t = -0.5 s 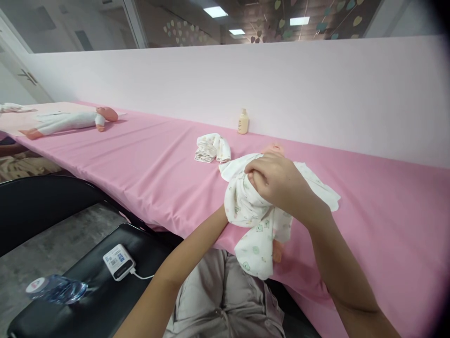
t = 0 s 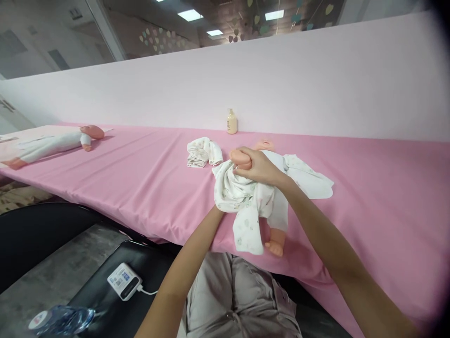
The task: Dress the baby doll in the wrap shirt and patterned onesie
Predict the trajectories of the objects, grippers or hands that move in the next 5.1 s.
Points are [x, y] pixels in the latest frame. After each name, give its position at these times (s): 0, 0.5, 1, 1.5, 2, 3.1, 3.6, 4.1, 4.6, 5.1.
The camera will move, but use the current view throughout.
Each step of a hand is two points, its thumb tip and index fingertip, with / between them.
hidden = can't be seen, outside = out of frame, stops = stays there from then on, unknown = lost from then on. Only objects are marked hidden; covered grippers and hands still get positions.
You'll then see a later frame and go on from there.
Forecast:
right hand: [240, 171]/[234, 159] [241, 223]/[242, 219] [240, 248]/[221, 236] [256, 183]/[254, 184] [244, 167]/[242, 165] [242, 173]/[241, 173] [244, 176]/[239, 170] [242, 172]/[239, 169] [245, 174]/[240, 168] [250, 179]/[247, 174]

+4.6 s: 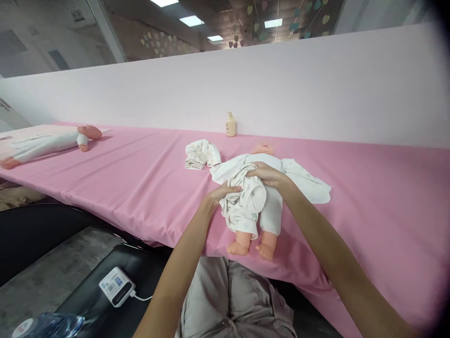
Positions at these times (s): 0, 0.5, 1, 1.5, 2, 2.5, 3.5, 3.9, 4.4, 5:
white patterned onesie pants: [243, 200] [244, 206] [244, 206] [244, 207] [244, 208] [243, 208] [245, 208] [249, 221] [248, 214] [256, 209]
left hand: [242, 187]/[245, 178] [244, 190]/[248, 182] [245, 183]/[248, 175] [245, 184]/[246, 179] [247, 196]/[251, 181] [243, 191]/[240, 189] [248, 193]/[249, 186] [250, 213]/[255, 219] [254, 197]/[265, 187] [261, 203]/[267, 203]
right hand: [243, 177]/[238, 171] [248, 182]/[245, 177] [250, 187]/[246, 180] [251, 188]/[251, 187] [255, 182]/[259, 187] [254, 197]/[246, 181] [267, 200]/[269, 189] [260, 198]/[257, 189] [258, 208]/[258, 208] [271, 200]/[260, 194]

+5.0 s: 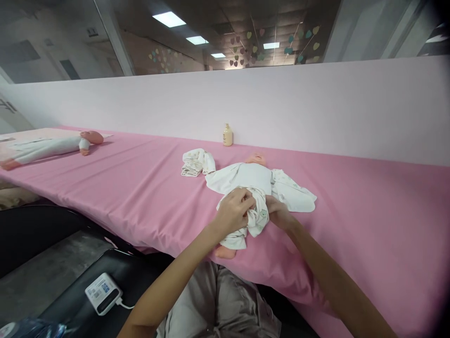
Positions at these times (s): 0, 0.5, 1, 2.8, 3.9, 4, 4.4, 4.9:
baby doll: [252, 190] [254, 193] [254, 193] [256, 200] stops
white patterned onesie pants: [246, 216] [257, 219] [257, 218] stops
white long-sleeved wrap shirt: [276, 184] [276, 184] [276, 184] [276, 184] [280, 184] [280, 183] [270, 178] [261, 176]
left hand: [248, 210]/[253, 210] [274, 251]/[272, 252] [254, 182]/[246, 194] [240, 176]/[240, 181] [228, 169]/[224, 173] [226, 163]/[223, 165] [273, 190]/[274, 190] [267, 184]/[265, 190]
right hand: [257, 207]/[248, 202] [273, 184]/[277, 192] [274, 186]/[277, 191] [276, 179]/[271, 186] [288, 176]/[292, 181] [291, 178]/[294, 179] [295, 177]/[294, 169] [268, 155]/[265, 153]

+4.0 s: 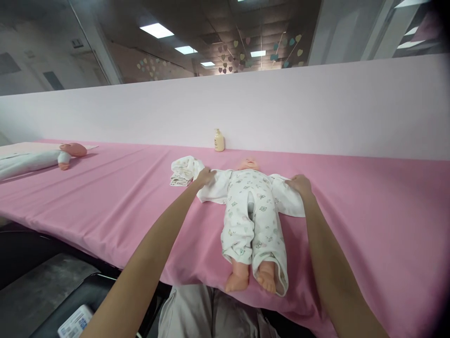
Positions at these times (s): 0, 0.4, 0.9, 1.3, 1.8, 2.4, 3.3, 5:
white long-sleeved wrap shirt: [275, 190] [264, 185] [250, 187] [240, 187] [236, 184] [239, 184] [248, 188] [244, 189]
left hand: [217, 171]/[214, 173] [268, 198]/[269, 198] [261, 192]/[259, 198] [256, 189]/[252, 197] [255, 194]/[253, 201] [257, 187]/[256, 196] [246, 168]/[248, 168] [243, 173]/[246, 168]
right hand: [286, 183]/[289, 184] [289, 181]/[288, 173] [259, 161]/[256, 159] [247, 168]/[248, 167] [249, 170]/[250, 168] [253, 169]/[251, 173] [254, 169]/[251, 169] [251, 169]/[247, 171]

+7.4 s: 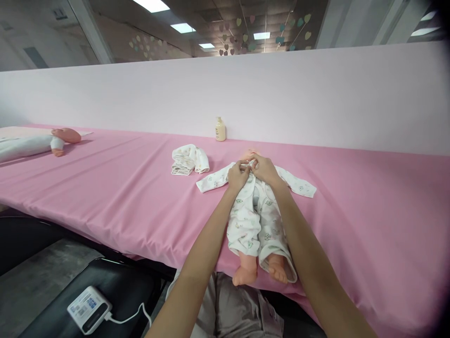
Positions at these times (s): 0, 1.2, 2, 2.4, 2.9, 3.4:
left hand: [249, 168]/[249, 164] [252, 174]/[254, 171] [257, 180]/[257, 179] [259, 178]/[258, 178] stops

